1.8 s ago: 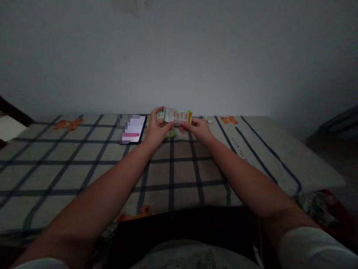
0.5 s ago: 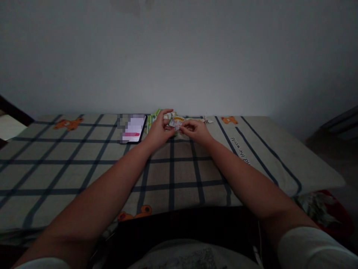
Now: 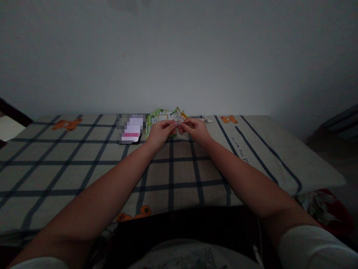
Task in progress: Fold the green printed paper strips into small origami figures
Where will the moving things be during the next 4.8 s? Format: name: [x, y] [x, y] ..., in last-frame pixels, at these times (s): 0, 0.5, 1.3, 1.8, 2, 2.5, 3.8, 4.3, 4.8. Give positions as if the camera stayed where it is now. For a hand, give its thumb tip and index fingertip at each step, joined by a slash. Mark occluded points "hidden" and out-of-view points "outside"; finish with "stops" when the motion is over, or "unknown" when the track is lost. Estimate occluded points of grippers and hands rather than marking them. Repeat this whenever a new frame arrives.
green, white and yellow printed paper strip: [178, 117] [179, 118] [176, 120] [178, 121] [175, 120] [175, 124] [177, 131] [179, 126] [181, 122]
left hand: [179, 124]/[177, 125] [177, 125]/[176, 130] [173, 127]/[173, 113] [180, 127]/[177, 120] [176, 124]/[172, 112] [179, 126]/[177, 121] [181, 128]/[178, 130] [181, 129]/[174, 133] [181, 128]/[178, 131]
right hand: [179, 125]/[182, 127] [177, 127]/[178, 128] [178, 125]/[179, 127] [177, 126]/[182, 131] [178, 127]/[178, 126] [179, 127]/[177, 127] [178, 126]/[179, 126] [183, 120]/[184, 122] [186, 117]/[187, 121]

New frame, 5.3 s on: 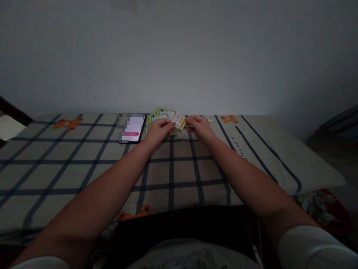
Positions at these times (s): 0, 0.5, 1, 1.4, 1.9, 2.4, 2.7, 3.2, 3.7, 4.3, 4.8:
green, white and yellow printed paper strip: [179, 121] [177, 126] [176, 123] [177, 125] [178, 124] [177, 122] [176, 122] [178, 130] [176, 131] [176, 127] [176, 122]
left hand: [178, 122]/[175, 126] [178, 124]/[174, 128] [174, 117]/[172, 127] [178, 122]/[173, 126] [175, 118]/[173, 125] [176, 119]/[172, 125] [176, 119]/[172, 125] [178, 126]/[174, 131] [178, 124]/[176, 129] [175, 122]/[174, 119] [176, 120]/[177, 118]
right hand: [184, 119]/[185, 122] [179, 125]/[180, 128] [178, 125]/[179, 128] [179, 126]/[181, 130] [178, 125]/[182, 131] [179, 123]/[182, 130] [179, 124]/[182, 131] [180, 124]/[180, 127] [178, 128]/[178, 129] [179, 126]/[178, 122] [181, 125]/[178, 121]

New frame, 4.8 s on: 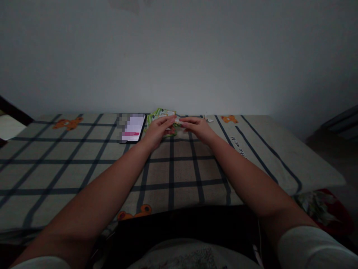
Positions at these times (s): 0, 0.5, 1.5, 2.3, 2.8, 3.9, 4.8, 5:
green, white and yellow printed paper strip: [176, 122] [179, 125] [179, 130] [178, 130] [178, 130] [176, 127] [180, 131] [180, 131]
left hand: [176, 120]/[177, 118] [180, 125]/[179, 120] [179, 128]/[179, 127] [180, 129]/[177, 122] [180, 129]/[178, 125] [180, 125]/[177, 126] [181, 130]/[179, 123] [181, 130]/[179, 121]
right hand: [181, 125]/[178, 121] [184, 121]/[182, 122] [181, 123]/[182, 130] [178, 128]/[181, 130] [177, 128]/[182, 130] [181, 126]/[178, 125] [179, 129]/[184, 129] [179, 128]/[184, 129]

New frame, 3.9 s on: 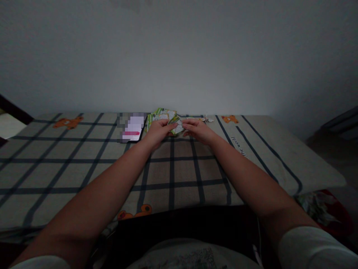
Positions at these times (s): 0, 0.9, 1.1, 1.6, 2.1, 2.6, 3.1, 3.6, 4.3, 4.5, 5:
green, white and yellow printed paper strip: [177, 126] [180, 131] [180, 131] [179, 130] [178, 127] [179, 128] [177, 133] [177, 134] [178, 134] [177, 134] [178, 125]
left hand: [180, 125]/[178, 126] [181, 130]/[180, 123] [181, 129]/[180, 121] [180, 128]/[180, 123] [180, 131]/[178, 121] [182, 133]/[180, 121] [182, 126]/[181, 123] [180, 125]/[178, 127] [180, 123]/[178, 124] [178, 122]/[177, 124] [172, 114]/[176, 115]

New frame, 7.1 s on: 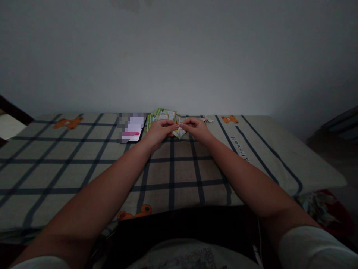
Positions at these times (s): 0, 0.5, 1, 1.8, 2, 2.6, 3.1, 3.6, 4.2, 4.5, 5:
right hand: [179, 126]/[182, 127] [180, 125]/[181, 127] [179, 127]/[182, 128] [177, 129]/[180, 131] stops

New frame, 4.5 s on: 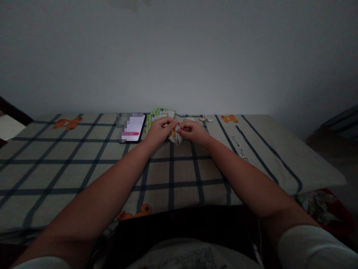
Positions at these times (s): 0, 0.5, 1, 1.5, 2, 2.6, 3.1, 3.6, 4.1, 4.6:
green, white and yellow printed paper strip: [176, 135] [177, 134] [179, 131] [180, 125] [179, 126] [180, 126] [180, 125] stops
left hand: [178, 122]/[178, 126] [178, 124]/[177, 127] [178, 124]/[177, 126] [180, 125]/[179, 119] [180, 123]/[176, 124] [181, 124]/[176, 125] [183, 126]/[179, 120] [183, 128]/[179, 118] [182, 127]/[178, 117] [184, 129]/[180, 118]
right hand: [176, 132]/[179, 133] [176, 129]/[180, 132] [178, 126]/[182, 129] [180, 122]/[179, 122] [179, 124]/[179, 124] [179, 125]/[181, 124] [180, 123]/[185, 122] [180, 122]/[187, 123] [182, 120]/[188, 122] [183, 119]/[189, 121]

